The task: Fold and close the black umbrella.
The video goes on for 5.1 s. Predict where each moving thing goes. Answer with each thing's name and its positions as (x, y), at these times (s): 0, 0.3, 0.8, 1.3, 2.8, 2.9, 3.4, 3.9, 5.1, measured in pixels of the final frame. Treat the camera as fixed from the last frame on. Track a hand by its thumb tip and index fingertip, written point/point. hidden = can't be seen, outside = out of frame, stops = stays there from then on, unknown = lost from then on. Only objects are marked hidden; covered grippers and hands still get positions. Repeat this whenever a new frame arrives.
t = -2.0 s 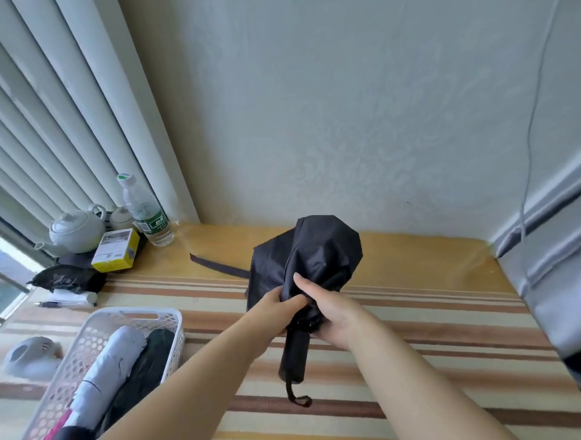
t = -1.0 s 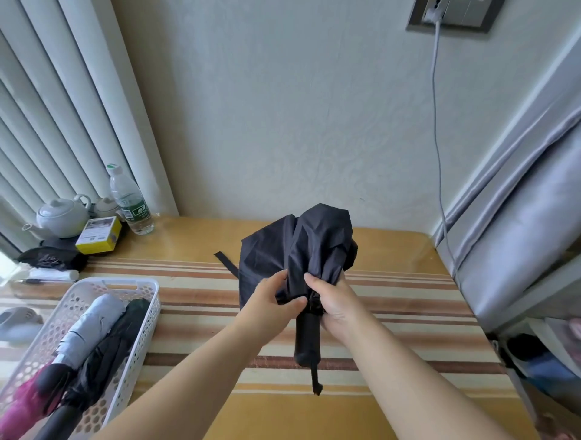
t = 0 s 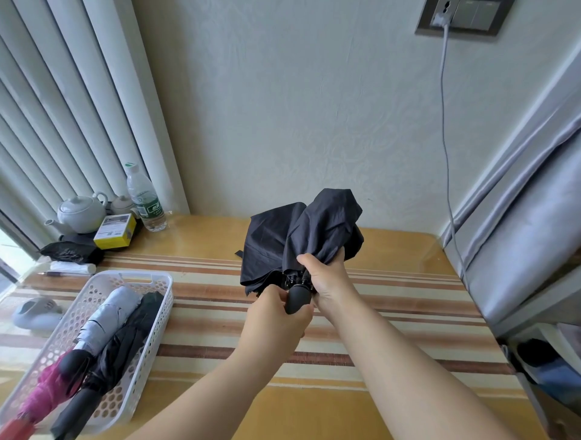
black folding umbrella with loose canopy: (307, 247) (307, 241) (308, 239) (292, 245) (268, 320) (270, 318) (252, 288) (251, 276) (243, 262)
left hand: (308, 302)/(296, 303) (284, 269)/(296, 286) (294, 266)/(273, 279) (296, 257)/(296, 263) (271, 351)/(268, 332) (270, 355)/(267, 324) (254, 322)/(237, 269) (249, 311)/(235, 252) (246, 317)/(256, 259)
right hand: (297, 256)/(318, 234) (297, 253)/(316, 222) (293, 258)/(317, 225) (286, 255)/(277, 252) (300, 326)/(307, 333) (294, 327)/(312, 305) (325, 266)/(326, 267) (288, 276)/(288, 305) (261, 250)/(274, 260)

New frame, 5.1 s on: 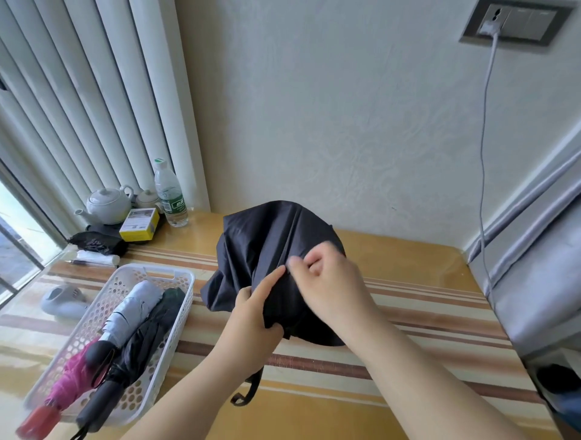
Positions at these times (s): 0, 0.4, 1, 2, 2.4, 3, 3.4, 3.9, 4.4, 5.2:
black folding umbrella with loose canopy: (274, 268) (290, 269) (297, 270) (292, 276) (304, 268) (308, 276) (310, 268) (312, 268) (314, 251) (274, 272)
left hand: (274, 324)/(287, 265) (295, 330)/(273, 266) (308, 324)/(302, 319) (304, 320)/(283, 268) (312, 331)/(294, 272) (272, 261)/(274, 270) (294, 301)/(289, 307) (304, 319)/(305, 322) (326, 325)/(308, 299) (287, 319)/(278, 320)
right hand: (294, 257)/(307, 268) (278, 286)/(294, 290) (293, 291)/(301, 286) (302, 285)/(318, 296) (289, 285)/(321, 281) (302, 288)/(315, 276) (306, 284)/(313, 271) (304, 298)/(329, 262) (297, 284)/(346, 248) (337, 269)/(332, 291)

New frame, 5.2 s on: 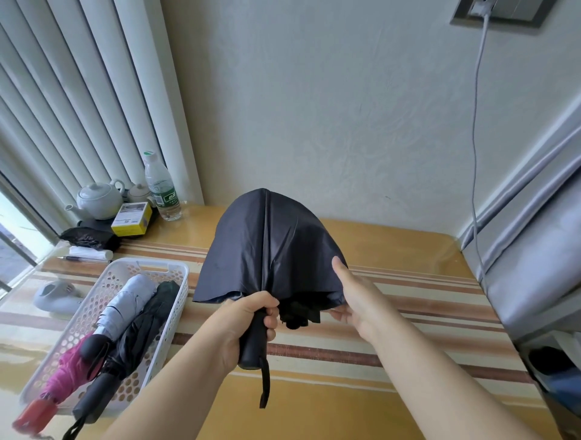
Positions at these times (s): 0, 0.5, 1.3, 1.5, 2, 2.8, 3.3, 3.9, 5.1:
black folding umbrella with loose canopy: (266, 261) (252, 264) (273, 272) (275, 271) (271, 270) (282, 289) (285, 294) (286, 282) (265, 266)
left hand: (280, 307)/(270, 309) (258, 325)/(246, 319) (281, 314)/(268, 332) (269, 311)/(262, 328) (264, 326)/(249, 349) (277, 336)/(273, 343) (288, 358)/(293, 354) (293, 362)/(291, 361) (280, 349)/(248, 346)
right hand: (330, 257)/(325, 279) (324, 287)/(317, 283) (342, 225)/(341, 217) (340, 240)/(334, 231) (334, 221)/(328, 228) (321, 230)/(323, 233) (320, 236)/(319, 237) (326, 236)/(319, 223) (364, 220)/(367, 208)

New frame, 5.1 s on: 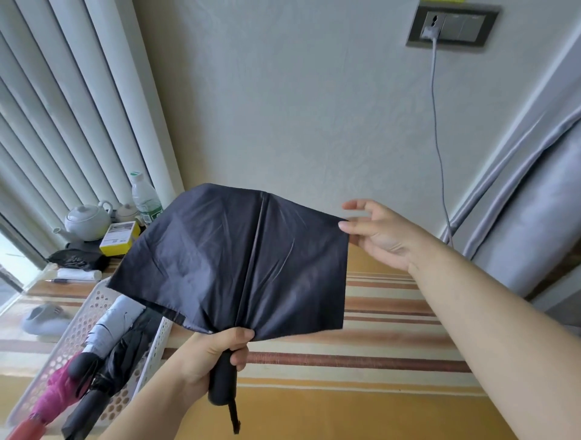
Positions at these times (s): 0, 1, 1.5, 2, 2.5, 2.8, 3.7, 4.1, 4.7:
black folding umbrella with loose canopy: (243, 272) (229, 264) (254, 253) (252, 255) (232, 269) (234, 269) (246, 271) (244, 275) (245, 283)
left hand: (258, 348)/(230, 349) (263, 318)/(256, 317) (264, 308)/(240, 299) (283, 323)/(278, 321) (248, 334)/(250, 331) (241, 331)/(239, 331) (248, 320)/(234, 327) (244, 330)/(231, 339) (250, 352)/(230, 368)
right hand: (334, 225)/(337, 213) (241, 250)/(278, 247) (253, 250)/(266, 239) (259, 251)/(260, 242) (297, 176)/(313, 185) (291, 225)/(300, 201) (328, 209)/(345, 220) (322, 234)/(340, 232) (278, 229)/(279, 224)

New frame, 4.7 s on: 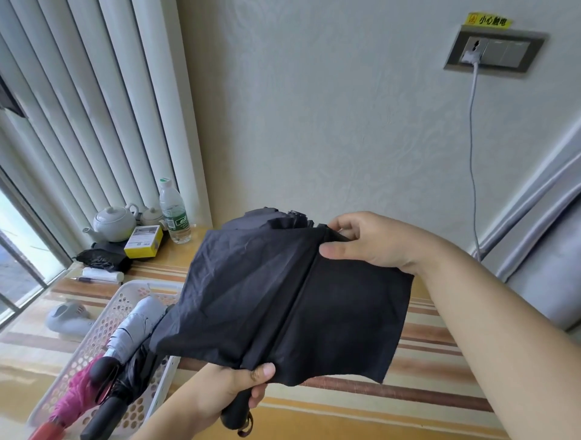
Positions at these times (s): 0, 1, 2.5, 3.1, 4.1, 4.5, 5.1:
black folding umbrella with loose canopy: (280, 304) (261, 300) (277, 282) (269, 285) (263, 287) (261, 286) (266, 290)
left hand: (281, 378)/(258, 391) (266, 372)/(238, 390) (312, 343)/(303, 341) (314, 367)/(309, 359) (269, 350)/(278, 356) (285, 359)/(262, 366) (286, 385)/(259, 385)
right hand: (321, 253)/(314, 245) (337, 256)/(348, 265) (277, 271)/(288, 270) (283, 274)/(277, 277) (353, 267)/(341, 237) (372, 258)/(354, 244) (297, 228)/(291, 216)

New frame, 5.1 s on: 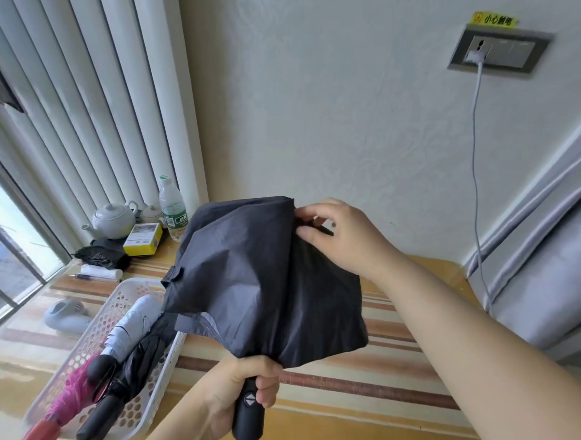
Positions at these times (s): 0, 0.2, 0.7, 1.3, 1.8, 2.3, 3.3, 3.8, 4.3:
black folding umbrella with loose canopy: (265, 290) (250, 287) (249, 290) (239, 280) (240, 278) (249, 273) (267, 268) (259, 263) (262, 274)
left hand: (284, 386)/(258, 386) (275, 381)/(245, 385) (252, 358)/(236, 362) (250, 341)/(241, 349) (257, 341)/(254, 349) (265, 335)/(239, 344) (312, 347)/(297, 345) (292, 337)/(278, 345) (265, 365)/(246, 361)
right hand: (298, 227)/(292, 216) (326, 231)/(322, 226) (327, 252)/(317, 254) (328, 232)/(321, 247) (323, 212)/(327, 240) (336, 243)/(350, 239) (284, 267)/(286, 253) (316, 234)/(339, 257) (338, 248)/(338, 222)

